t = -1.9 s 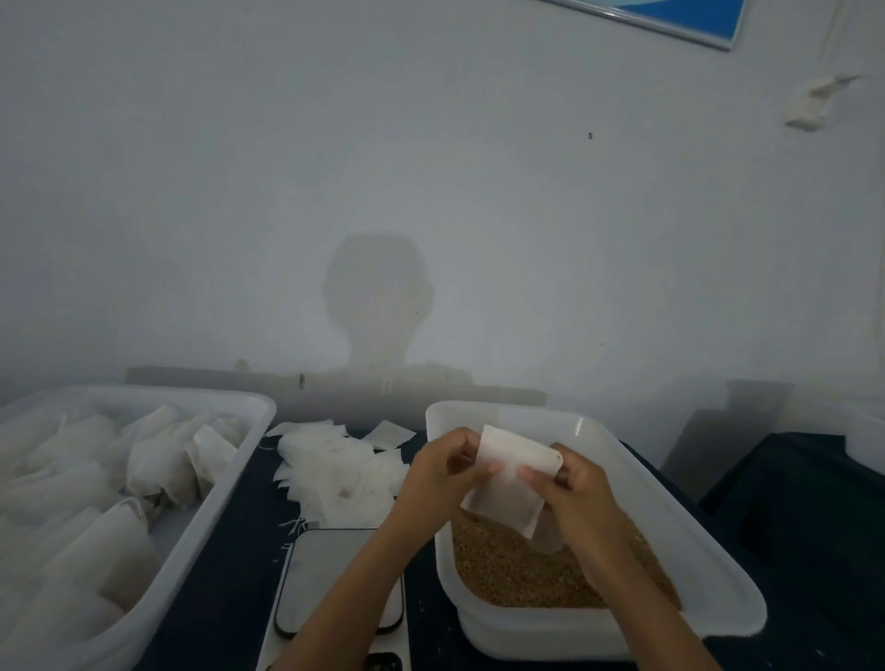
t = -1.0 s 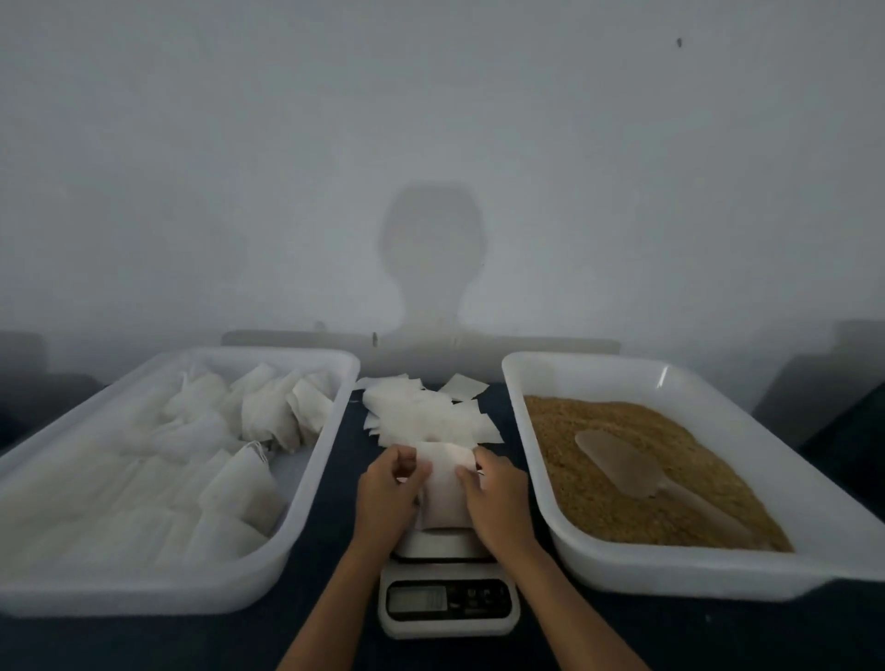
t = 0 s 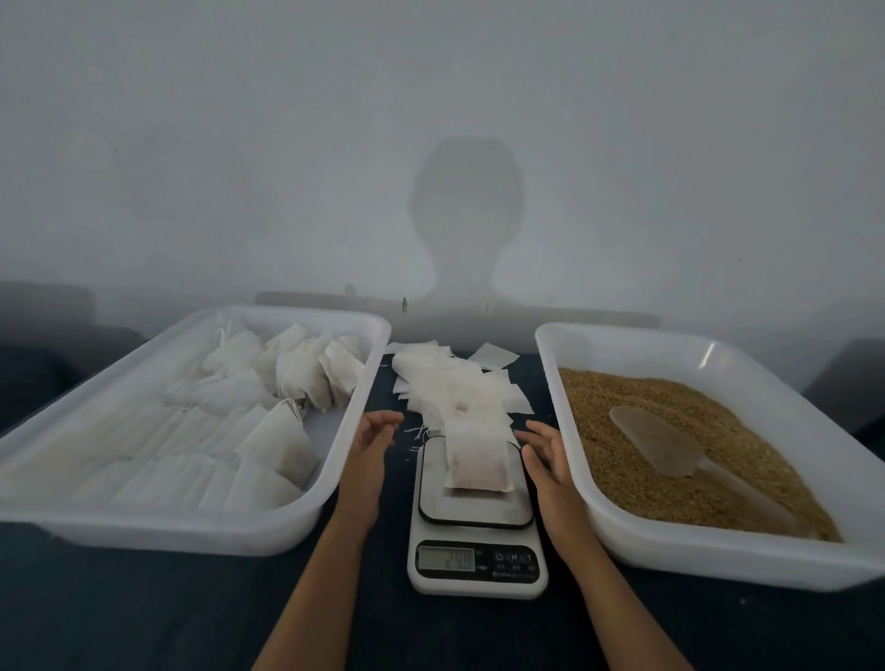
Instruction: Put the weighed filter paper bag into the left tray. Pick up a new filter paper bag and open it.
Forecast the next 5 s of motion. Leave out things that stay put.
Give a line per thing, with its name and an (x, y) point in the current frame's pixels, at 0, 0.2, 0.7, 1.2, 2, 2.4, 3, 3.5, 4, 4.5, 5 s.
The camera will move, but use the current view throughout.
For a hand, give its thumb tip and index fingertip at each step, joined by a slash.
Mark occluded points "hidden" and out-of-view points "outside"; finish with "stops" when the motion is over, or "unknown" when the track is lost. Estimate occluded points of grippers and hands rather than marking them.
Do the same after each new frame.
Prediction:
white filter paper bag: (478, 458) (478, 458) (468, 464) (330, 359) (278, 471) (299, 469) hidden hidden hidden hidden hidden
white filter paper bag: hidden hidden hidden hidden hidden hidden hidden (500, 321) (665, 424) (681, 444) (701, 432)
left hand: (390, 430)/(400, 420) (396, 434)/(408, 425) (489, 441)/(453, 389) (312, 335)/(305, 330) (292, 427)/(287, 410) (345, 350)/(342, 348) (365, 366)/(368, 366) (420, 342)/(425, 341) (665, 372)/(662, 381) (651, 394)/(648, 389) (728, 468)/(707, 442)
right hand: (521, 449)/(521, 424) (517, 452)/(519, 425) (477, 422)/(474, 398) (356, 322)/(343, 301) (292, 460)/(292, 444) (452, 380)/(434, 371) (434, 392)/(440, 377) (526, 308)/(531, 323) (679, 399)/(674, 414) (688, 428)/(693, 445) (702, 428)/(705, 446)

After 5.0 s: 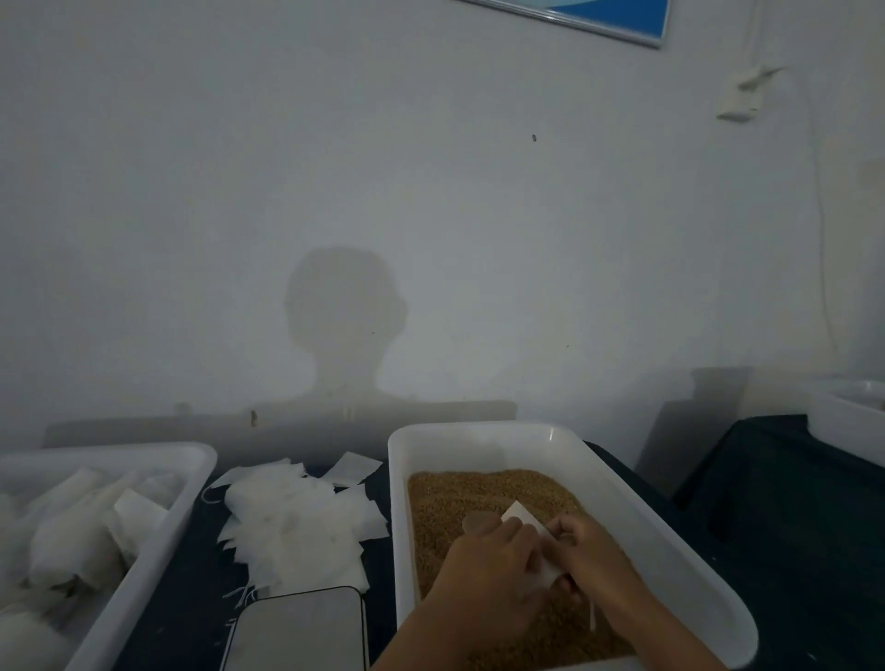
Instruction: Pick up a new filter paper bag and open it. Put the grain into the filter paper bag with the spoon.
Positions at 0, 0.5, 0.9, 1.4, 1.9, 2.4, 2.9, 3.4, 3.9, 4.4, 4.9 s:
white filter paper bag: (531, 540) (515, 560) (523, 568) (514, 565) (513, 570) (470, 516) (456, 494) (462, 500) (476, 534) (477, 554) (476, 562)
clear plastic scoop: hidden hidden hidden hidden hidden (525, 557) (541, 592) (522, 608) (564, 511) (547, 509) (534, 489)
left hand: (554, 580)/(536, 551) (535, 535)/(518, 543) (524, 542)/(516, 550) (515, 544)/(505, 539) (515, 532)/(506, 530) (466, 506)/(471, 510) (452, 498)/(461, 480) (451, 498)/(467, 485) (474, 538)/(474, 531) (487, 552)/(482, 543) (488, 551)/(483, 541)
right hand: (533, 534)/(538, 553) (511, 529)/(512, 554) (512, 536)/(520, 556) (520, 531)/(521, 557) (537, 525)/(534, 548) (553, 565)/(554, 572) (568, 554)/(565, 553) (563, 593)/(549, 583) (617, 511)/(614, 514) (594, 491)/(586, 485) (580, 442)/(573, 457)

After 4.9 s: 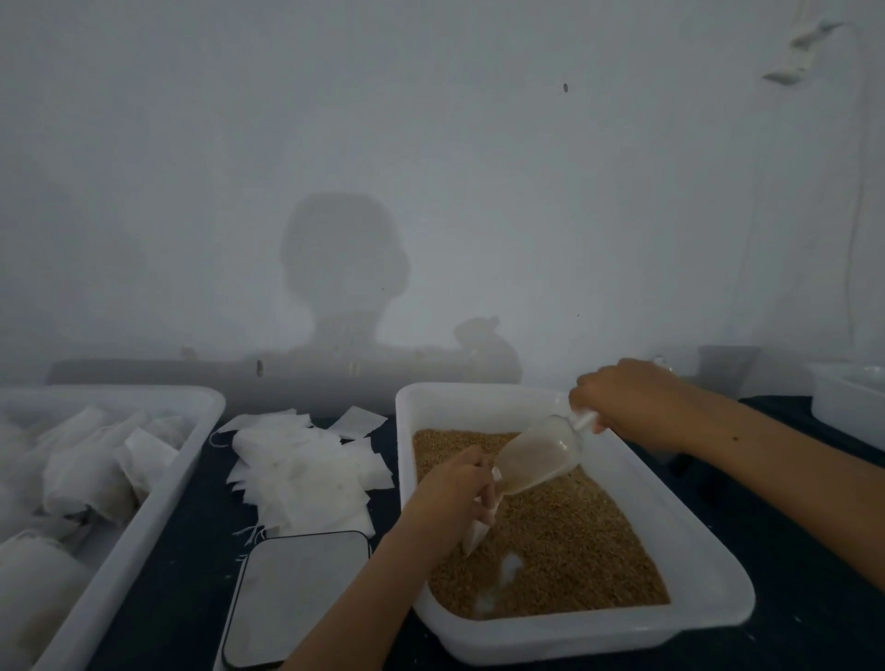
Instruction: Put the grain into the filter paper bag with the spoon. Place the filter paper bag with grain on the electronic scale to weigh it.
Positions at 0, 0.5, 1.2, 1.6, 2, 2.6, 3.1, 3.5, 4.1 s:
white filter paper bag: (483, 516) (464, 491) (465, 495) (469, 502) (468, 508) (469, 491) (444, 464) (363, 463) (305, 547)
clear plastic scoop: (548, 450) (569, 496) (534, 551) (560, 464) (532, 445) (545, 511) (524, 529) stops
left hand: (495, 506)/(490, 497) (447, 451)/(459, 450) (447, 483)/(472, 482) (468, 491)/(470, 482) (468, 486)/(471, 479) (449, 448)/(456, 447) (413, 414)/(414, 431) (332, 413)/(329, 419) (298, 530)/(255, 560)
right hand: (596, 407)/(589, 420) (613, 464)/(597, 465) (575, 545)/(567, 543) (609, 459)/(605, 457) (579, 422)/(559, 415) (584, 521)/(579, 545) (481, 458)/(481, 462) (361, 456)/(362, 440) (317, 524)/(332, 547)

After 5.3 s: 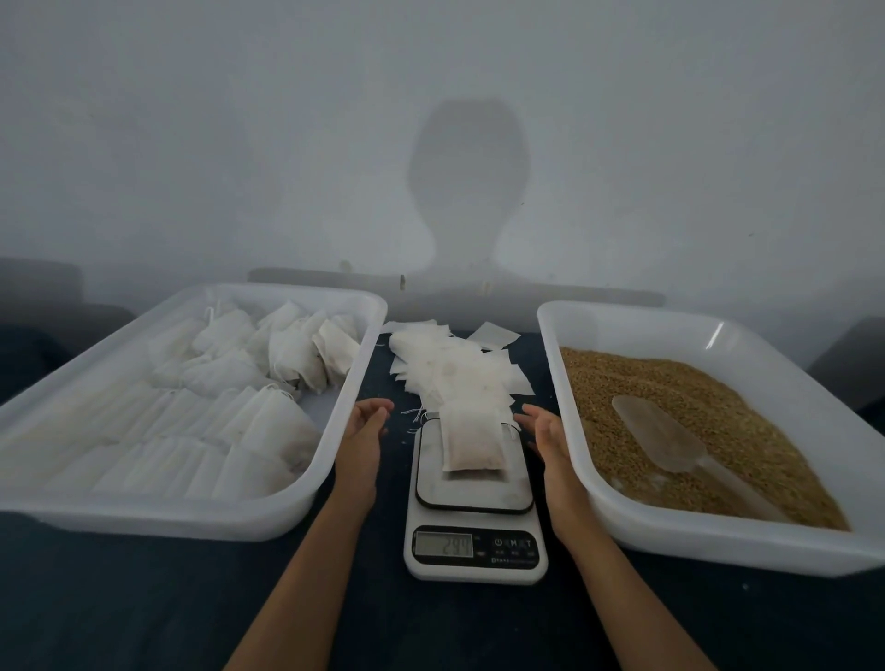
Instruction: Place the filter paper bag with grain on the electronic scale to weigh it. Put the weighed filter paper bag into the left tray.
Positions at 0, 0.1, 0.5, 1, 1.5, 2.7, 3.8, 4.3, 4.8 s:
white filter paper bag: (473, 441) (473, 441) (473, 437) (471, 445) (585, 368) (705, 404) (632, 374) (473, 413) (477, 435)
left hand: (382, 412)/(391, 404) (383, 413)/(392, 404) (454, 400)/(460, 390) (475, 405)/(465, 399) (599, 302)/(594, 320) (647, 388)/(650, 400) (611, 351)/(610, 359) (458, 380)/(458, 396) (456, 417)/(452, 421)
right hand: (541, 423)/(525, 410) (539, 421)/(521, 409) (498, 419)/(496, 396) (489, 426)/(484, 401) (570, 398)/(634, 346) (734, 411)/(736, 397) (643, 341)/(678, 371) (473, 407)/(486, 403) (487, 414)/(512, 429)

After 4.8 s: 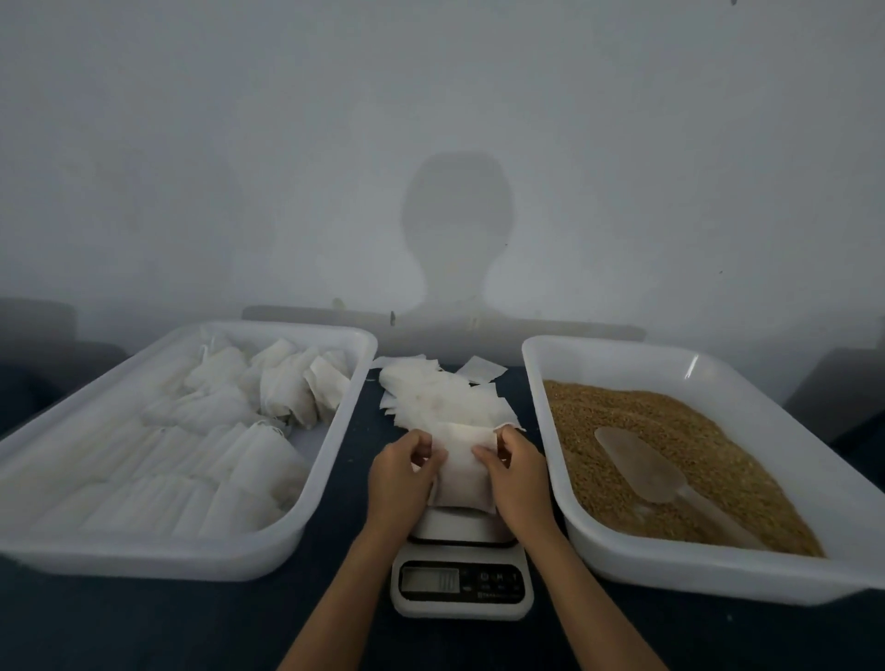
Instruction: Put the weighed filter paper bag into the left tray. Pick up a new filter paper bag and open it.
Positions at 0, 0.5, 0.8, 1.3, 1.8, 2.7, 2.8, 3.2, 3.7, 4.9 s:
white filter paper bag: (463, 468) (462, 473) (462, 473) (466, 475) (417, 399) (274, 490) (274, 481) (278, 498) (278, 498) hidden
left hand: (443, 450)/(439, 454) (396, 439)/(393, 430) (391, 445)/(395, 434) (452, 456)/(431, 436) (424, 390)/(407, 362) (283, 511)/(254, 504) (284, 510)/(253, 498) (290, 400)/(267, 390) (302, 394)/(294, 397) (569, 388)/(550, 346)
right hand: (473, 446)/(496, 461) (502, 455)/(504, 428) (504, 456)/(504, 431) (492, 456)/(473, 448) (435, 400)/(405, 377) (295, 449)/(244, 470) (304, 431)/(256, 437) (417, 421)/(454, 394) (458, 422)/(457, 415) (530, 331)/(553, 345)

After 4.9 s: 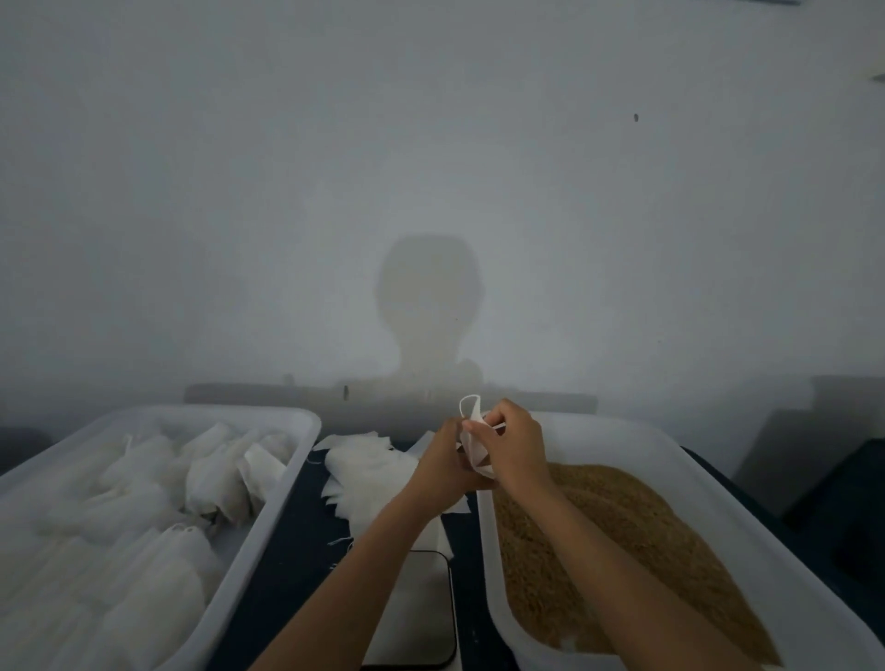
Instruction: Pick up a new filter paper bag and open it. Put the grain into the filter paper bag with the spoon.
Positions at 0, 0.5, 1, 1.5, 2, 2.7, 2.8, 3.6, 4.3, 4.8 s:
white filter paper bag: (480, 432) (474, 425) (549, 447) (616, 482) (616, 495) (598, 516) (603, 519) (604, 510) (617, 522) (561, 492)
white filter paper bag: (474, 454) (446, 466) (407, 488) (402, 498) hidden hidden hidden hidden hidden hidden
left hand: (505, 476)/(487, 430) (432, 461)/(447, 437) (404, 498)/(388, 454) (402, 501)/(396, 481) (519, 439)/(515, 436) (598, 499)/(598, 514) (611, 506)/(599, 516) (605, 503)/(604, 508) (595, 496)/(602, 500) (557, 463)/(550, 470)
right hand: (465, 417)/(486, 431) (457, 440)/(486, 438) (556, 455)/(561, 449) (625, 486)/(627, 492) (612, 496)/(615, 496) (593, 505)/(594, 517) (605, 495)/(599, 517) (604, 506)/(604, 516) (612, 501)/(609, 514) (622, 586)/(647, 600)

